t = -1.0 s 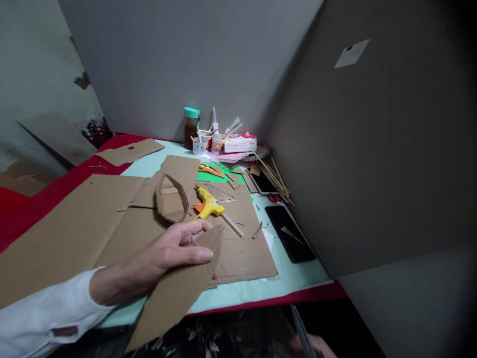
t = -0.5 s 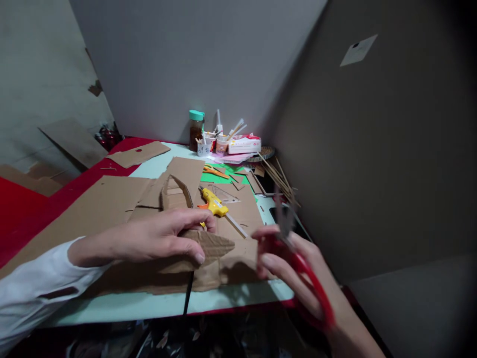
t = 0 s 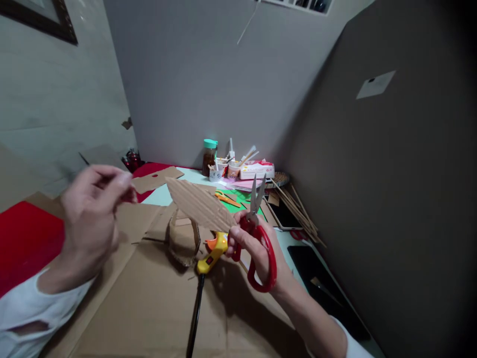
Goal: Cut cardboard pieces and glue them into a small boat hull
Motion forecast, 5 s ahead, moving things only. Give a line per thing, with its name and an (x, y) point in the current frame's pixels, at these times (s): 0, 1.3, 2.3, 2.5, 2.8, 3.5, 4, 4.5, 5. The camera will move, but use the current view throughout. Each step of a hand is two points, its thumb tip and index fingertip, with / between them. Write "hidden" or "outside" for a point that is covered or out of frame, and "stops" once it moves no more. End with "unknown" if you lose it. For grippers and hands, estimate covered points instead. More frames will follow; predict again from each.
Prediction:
flat leaf-shaped cardboard piece: (201, 206) (167, 220) (168, 222) (168, 224) (172, 229) (173, 235) (180, 244) (144, 207) (181, 246)
red-handled scissors: (253, 231) (228, 269) (228, 267) (227, 267) (228, 273) (229, 272) (243, 271) (286, 276) (269, 257)
left hand: (151, 177)/(149, 179) (195, 222)/(200, 224) (192, 224)/(201, 231) (196, 229)/(205, 236) (199, 234)/(205, 238) (205, 243)/(211, 257) (206, 257)/(213, 263) (164, 204)/(173, 200) (195, 237)/(198, 251)
right hand: (229, 225)/(235, 226) (212, 282)/(212, 262) (217, 267)/(222, 285) (209, 275)/(214, 275) (211, 274)/(222, 287) (203, 279)/(216, 286) (218, 275)/(234, 291) (290, 283)/(285, 270) (204, 248)/(201, 231)

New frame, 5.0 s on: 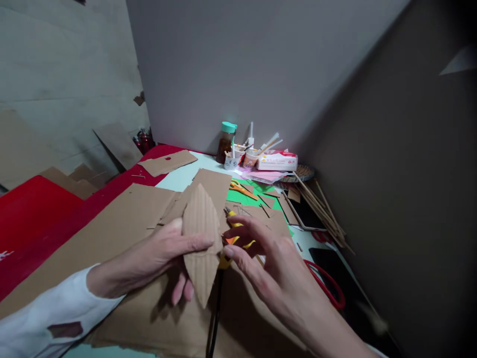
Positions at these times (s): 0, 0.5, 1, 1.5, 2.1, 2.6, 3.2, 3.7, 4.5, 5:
flat leaf-shaped cardboard piece: (202, 242) (208, 228) (200, 230) (202, 228) (210, 225) (202, 227) (201, 217) (203, 219) (197, 212) (199, 211)
cardboard boat hull: (177, 225) (191, 232) (190, 233) (191, 233) (198, 232) (194, 233) (198, 223) (203, 225) (200, 215) (202, 211)
left hand: (219, 235)/(219, 248) (191, 200)/(187, 197) (197, 214)/(195, 198) (197, 213)/(196, 196) (195, 212)/(195, 192) (199, 211)/(196, 193) (200, 212)/(200, 195) (204, 216)/(198, 192) (204, 210)/(200, 191) (190, 195)/(181, 170)
right hand: (229, 248)/(224, 227) (220, 224)/(218, 211) (214, 226)/(207, 220) (216, 220)/(205, 213) (222, 216)/(207, 208) (211, 218)/(207, 210) (191, 244)/(200, 219) (201, 237)/(207, 202) (205, 231)/(222, 197) (198, 242)/(211, 199)

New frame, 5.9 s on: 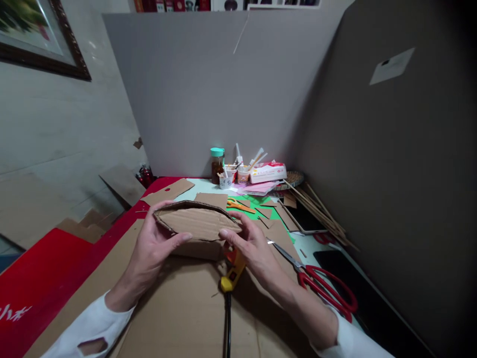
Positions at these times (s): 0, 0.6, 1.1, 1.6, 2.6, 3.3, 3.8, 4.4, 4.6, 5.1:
flat leaf-shaped cardboard piece: (198, 223) (199, 223) (201, 232) (202, 235) (205, 241) stops
cardboard boat hull: (198, 225) (200, 231) (201, 236) (202, 238) (205, 244) (204, 248) (206, 249) (203, 245) stops
left hand: (192, 229)/(175, 203) (196, 227)/(180, 205) (200, 234)/(188, 213) (197, 232)/(190, 215) (201, 234)/(195, 221) (198, 231)/(193, 222) (201, 231)/(193, 223) (203, 234)/(196, 219) (199, 231)/(194, 219) (204, 234)/(196, 221)
right hand: (221, 229)/(224, 215) (226, 230)/(224, 217) (229, 230)/(229, 238) (227, 235)/(227, 240) (217, 244)/(214, 233) (215, 247)/(213, 239) (216, 246)/(215, 238) (216, 243)/(214, 238) (218, 238)/(213, 241) (218, 237)/(216, 241)

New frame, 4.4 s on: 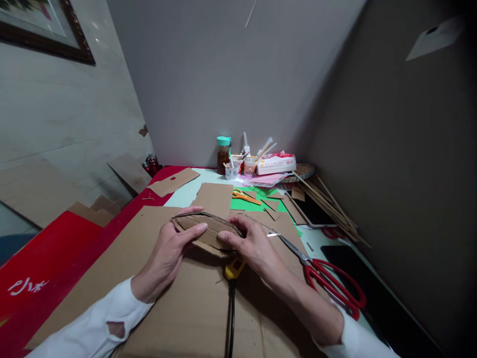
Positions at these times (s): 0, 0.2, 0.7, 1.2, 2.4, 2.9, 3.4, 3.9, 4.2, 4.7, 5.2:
flat leaf-shaped cardboard piece: (208, 231) (206, 229) (209, 230) (215, 244) (221, 252) (223, 251) (219, 249) (201, 238) (201, 239) (254, 207) (245, 231)
cardboard boat hull: (208, 234) (206, 232) (209, 233) (215, 248) (220, 256) (222, 255) (219, 253) (200, 242) (199, 243) (191, 230) (198, 233)
left hand: (208, 223)/(201, 208) (204, 220)/(199, 208) (209, 223)/(201, 210) (226, 250)/(222, 225) (231, 256)/(227, 238) (236, 264)/(226, 238) (229, 260)/(224, 233) (205, 219)/(218, 220) (204, 221)/(214, 225) (193, 223)/(195, 222) (202, 204)/(201, 204)
right hand: (221, 233)/(219, 227) (223, 228)/(218, 230) (223, 227)/(221, 230) (228, 216)/(227, 212) (232, 216)/(231, 224) (231, 214)/(231, 224) (226, 223)/(226, 220) (226, 233)/(219, 219) (230, 235)/(222, 234) (265, 208)/(273, 203) (256, 228)/(264, 224)

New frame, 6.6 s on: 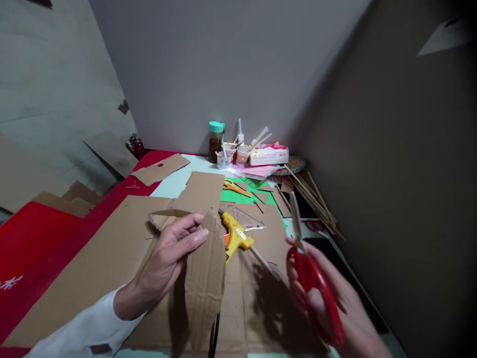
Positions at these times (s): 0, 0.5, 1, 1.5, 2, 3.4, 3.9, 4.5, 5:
flat leaf-shaped cardboard piece: (205, 281) (206, 282) (212, 288) (208, 292) (210, 298) (205, 317) (190, 325) (187, 223) (179, 220)
red-handled scissors: (307, 266) (237, 273) (242, 278) (236, 281) (239, 288) (256, 274) (257, 250) (252, 251) (243, 275)
left hand: (212, 231)/(209, 222) (210, 232)/(210, 237) (217, 241)/(215, 243) (219, 244)/(212, 256) (221, 246)/(214, 256) (232, 254)/(227, 264) (231, 262)/(220, 273) (218, 234)/(215, 235) (210, 223)/(208, 222)
right hand: (301, 282)/(291, 245) (212, 297)/(221, 267) (225, 289)/(231, 293) (216, 304)/(234, 302) (216, 300)/(232, 307) (230, 269)/(240, 280) (229, 273)/(238, 244) (229, 258)/(238, 248) (220, 291)/(226, 264)

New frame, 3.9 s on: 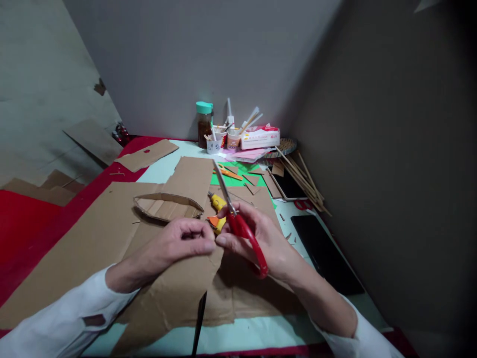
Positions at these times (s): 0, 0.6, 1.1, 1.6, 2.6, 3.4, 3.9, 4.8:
flat leaf-shaped cardboard piece: (173, 296) (168, 201) (158, 197) (162, 198) (167, 202) (169, 206) (173, 212) (209, 270)
red-handled scissors: (238, 221) (235, 224) (228, 248) (229, 247) (235, 248) (234, 249) (233, 247) (242, 236)
left hand: (216, 238)/(205, 249) (202, 211)/(199, 213) (191, 199)/(191, 200) (200, 204)/(202, 207) (200, 206)/(198, 210) (204, 210)/(202, 219) (207, 217)/(208, 227) (227, 272)/(234, 284)
right hand: (211, 245)/(222, 219) (212, 233)/(223, 224) (203, 264)/(212, 241) (202, 264)/(215, 246) (214, 244)/(221, 255) (209, 245)/(226, 261) (210, 244)/(222, 262) (216, 246)/(232, 251)

